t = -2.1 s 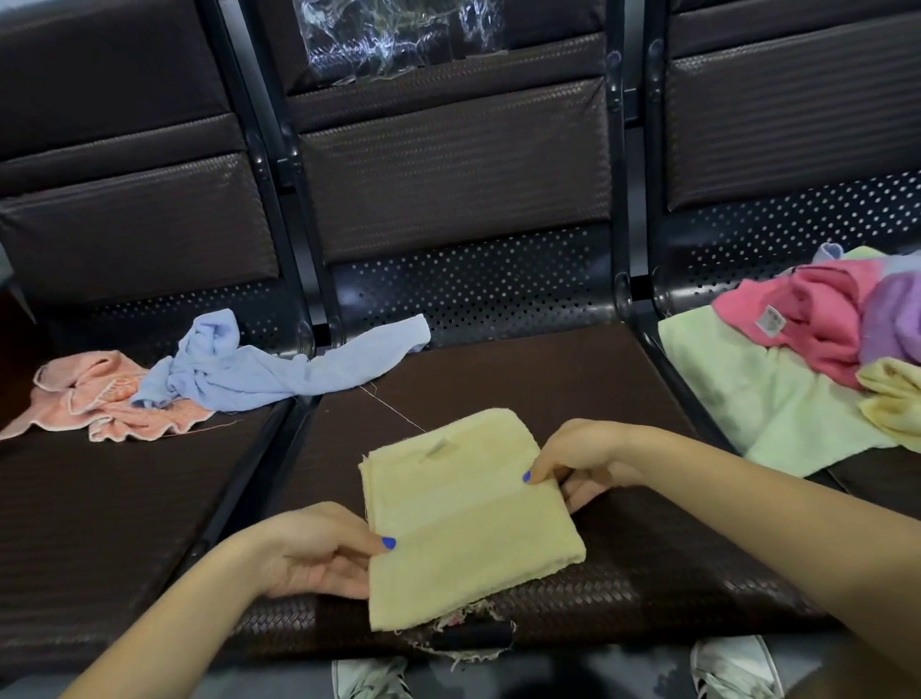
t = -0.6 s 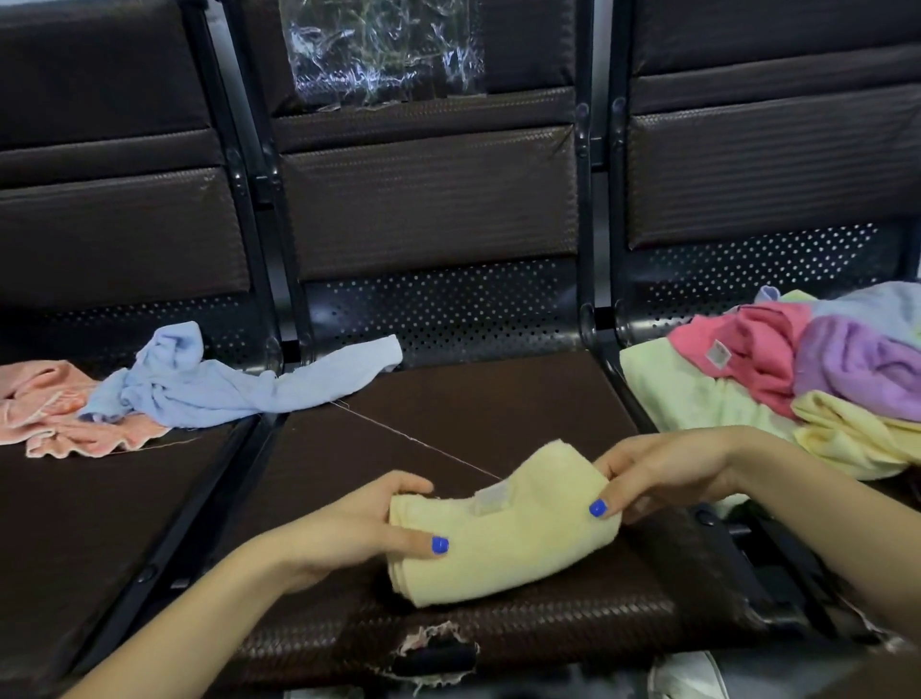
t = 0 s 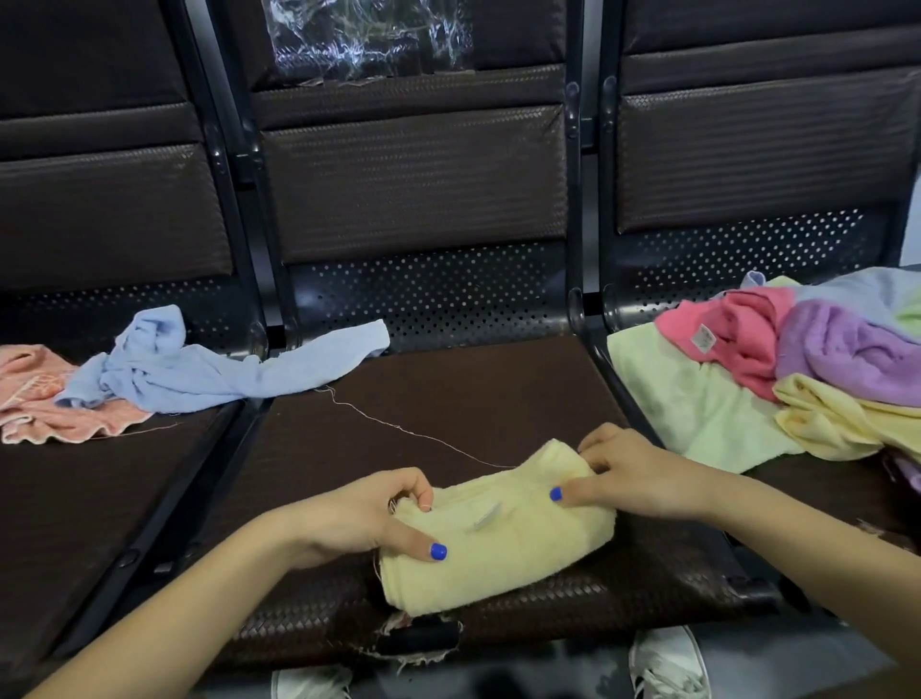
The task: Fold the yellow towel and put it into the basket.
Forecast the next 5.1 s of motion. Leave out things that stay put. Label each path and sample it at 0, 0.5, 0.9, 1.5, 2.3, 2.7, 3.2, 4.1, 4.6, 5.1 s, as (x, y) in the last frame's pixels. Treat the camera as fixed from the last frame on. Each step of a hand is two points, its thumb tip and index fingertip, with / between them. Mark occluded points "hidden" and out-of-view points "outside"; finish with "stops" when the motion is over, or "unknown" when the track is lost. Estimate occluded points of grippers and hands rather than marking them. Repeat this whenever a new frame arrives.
folded yellow towel: (497, 533) (501, 524) (501, 522) (493, 514) (502, 494) (632, 393) outside outside outside outside
left hand: (446, 557)/(428, 515) (475, 526)/(462, 491) (471, 543)/(438, 513) (454, 484)/(431, 492) (505, 498)/(519, 474) (646, 446)/(631, 365) outside outside outside/(850, 470) (868, 510)/(840, 468)
right hand: (543, 496)/(602, 502) (551, 472)/(558, 485) (549, 452)/(552, 473) (539, 450)/(570, 481) (540, 408)/(557, 414) (658, 291)/(642, 352) outside outside outside outside

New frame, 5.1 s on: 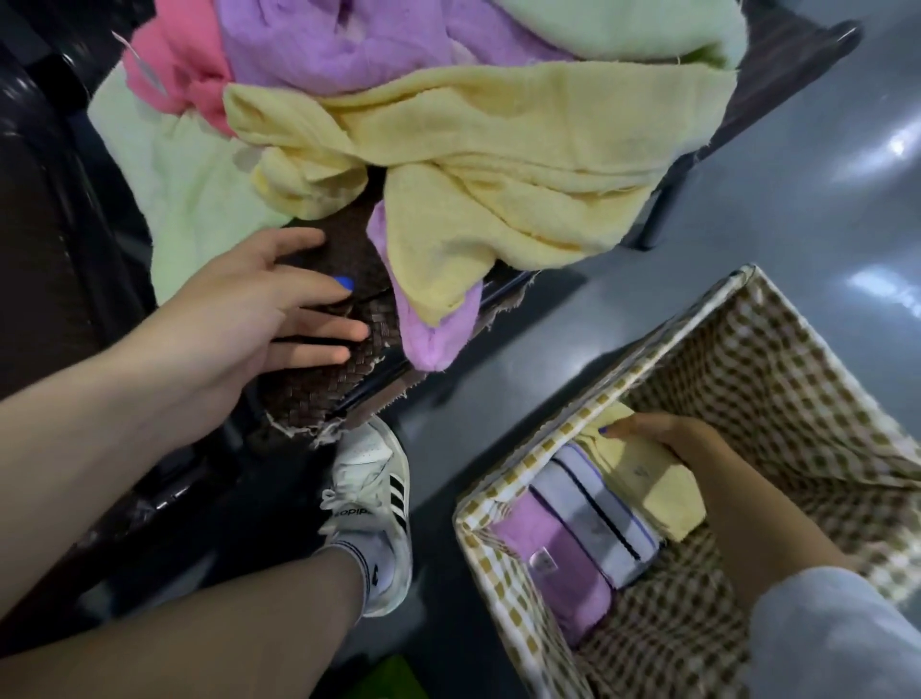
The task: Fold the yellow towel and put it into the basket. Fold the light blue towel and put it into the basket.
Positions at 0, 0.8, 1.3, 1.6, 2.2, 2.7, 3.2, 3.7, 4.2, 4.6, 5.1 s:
left hand: (345, 278)/(331, 224) (346, 295)/(311, 232) (349, 293)/(315, 202) (149, 229)/(141, 120) outside outside outside outside outside outside unknown
right hand: (595, 440)/(617, 438) (630, 441)/(671, 466) (604, 468)/(643, 455) (565, 450)/(589, 391) outside outside outside outside outside unknown

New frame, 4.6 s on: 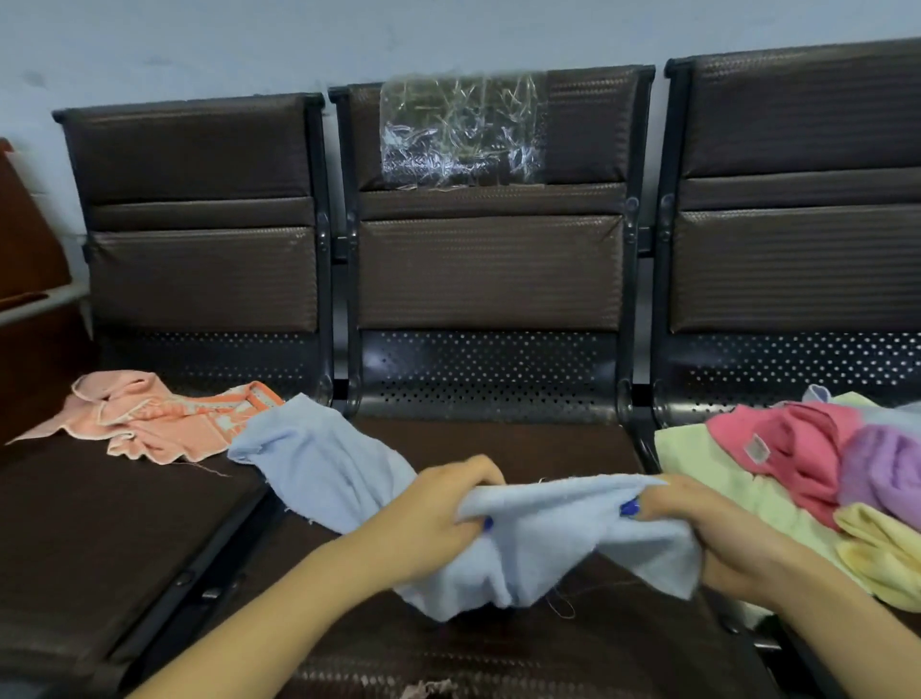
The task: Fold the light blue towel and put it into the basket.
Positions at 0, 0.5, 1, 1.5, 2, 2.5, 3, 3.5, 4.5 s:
light blue towel: (453, 530) (504, 495) (472, 510) (446, 537) (431, 533) (473, 526) (443, 548) (474, 527) (468, 539)
left hand: (486, 515)/(505, 504) (401, 357)/(409, 366) (347, 374)/(362, 376) (401, 478)/(397, 485) (506, 483)/(522, 488) (475, 478)/(462, 494) (500, 480)/(496, 498) (505, 466)/(490, 488) (499, 507)/(477, 520)
right hand: (628, 543)/(595, 521) (741, 435)/(764, 444) (641, 440)/(635, 455) (568, 480)/(584, 502) (497, 494)/(486, 479) (668, 429)/(667, 440) (471, 524)/(455, 499) (592, 458)/(574, 452) (542, 503)/(524, 439)

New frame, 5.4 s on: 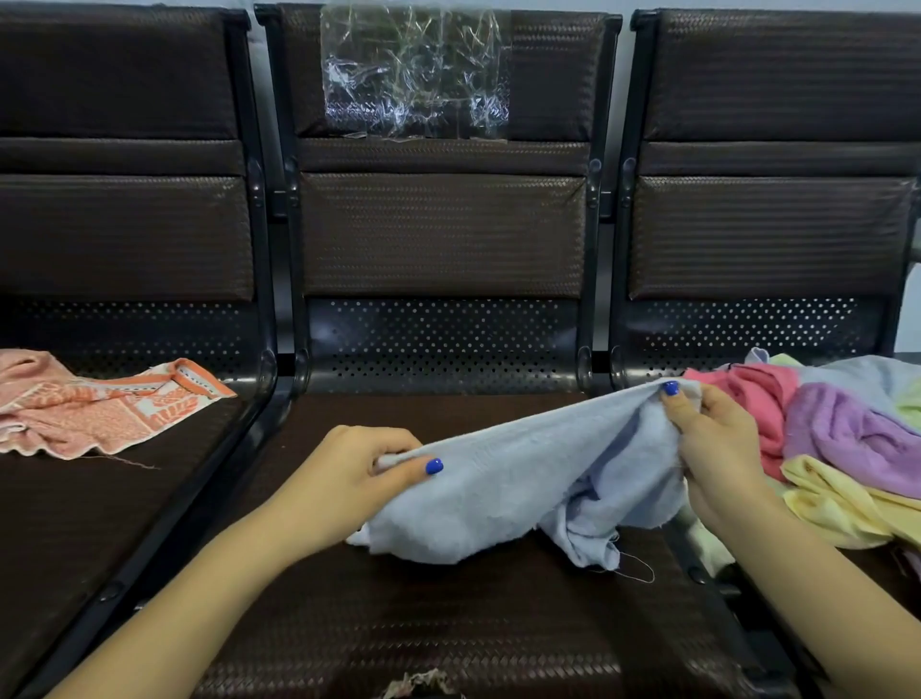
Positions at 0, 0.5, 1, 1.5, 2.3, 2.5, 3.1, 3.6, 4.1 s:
light blue towel: (525, 483) (500, 427) (472, 449) (482, 580) (503, 580) (504, 584) (505, 587) (501, 580) (496, 594)
left hand: (439, 458)/(434, 478) (370, 344)/(385, 316) (315, 339)/(337, 337) (461, 416)/(457, 456) (518, 500)/(520, 431) (519, 520)/(514, 438) (513, 545)/(497, 496) (492, 523)/(470, 500) (502, 548)/(465, 545)
right hand: (660, 381)/(651, 388) (689, 343)/(690, 349) (626, 377)/(624, 371) (512, 566)/(520, 549) (497, 504)/(472, 463) (495, 519)/(493, 509) (478, 513)/(504, 523) (475, 511)/(477, 509) (473, 545)/(482, 542)

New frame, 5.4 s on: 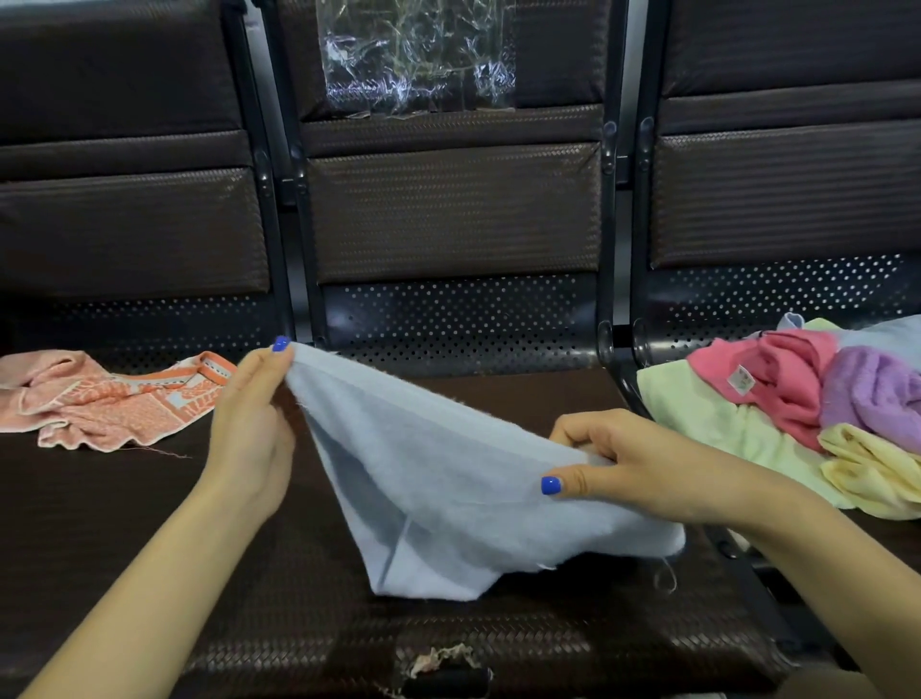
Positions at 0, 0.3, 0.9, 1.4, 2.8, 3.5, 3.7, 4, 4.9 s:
light blue towel: (468, 490) (457, 486) (467, 461) (505, 552) (496, 531) (495, 525) (488, 521) (492, 510) (470, 520)
left hand: (292, 345)/(302, 353) (238, 366)/(246, 381) (274, 363)/(290, 365) (303, 403)/(327, 405) (385, 427)/(360, 412) (442, 487)/(431, 494) (447, 479)/(433, 448) (436, 451)/(434, 427) (369, 698)/(361, 674)
right hand: (534, 488)/(555, 479) (563, 476)/(595, 483) (637, 384)/(618, 388) (647, 401)/(633, 406) (595, 422)/(610, 400) (541, 469)/(550, 434) (537, 454)/(548, 420) (535, 441)/(546, 410) (623, 547)/(643, 548)

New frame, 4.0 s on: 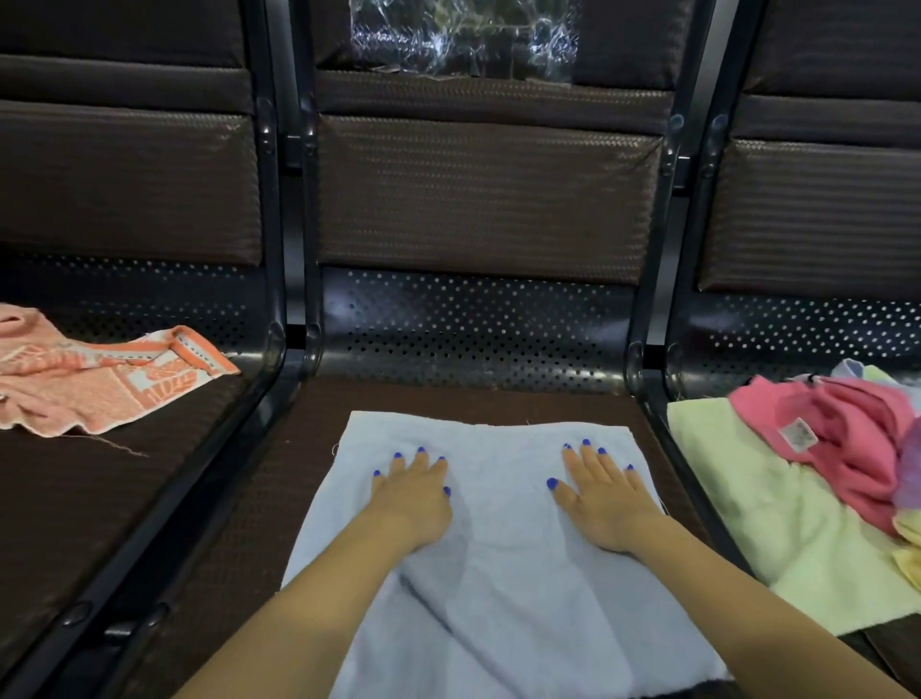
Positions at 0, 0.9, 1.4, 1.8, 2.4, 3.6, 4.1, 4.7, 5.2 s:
light blue towel: (497, 555) (485, 596) (477, 548) (490, 619) (479, 622) (512, 684) outside outside outside
left hand: (438, 479)/(437, 447) outside (209, 551)/(207, 556) (214, 612)/(235, 601) outside outside outside outside outside
right hand: (553, 478)/(567, 440) (667, 645)/(688, 642) (677, 473)/(665, 494) (673, 596)/(650, 570) (709, 660)/(723, 674) outside unknown

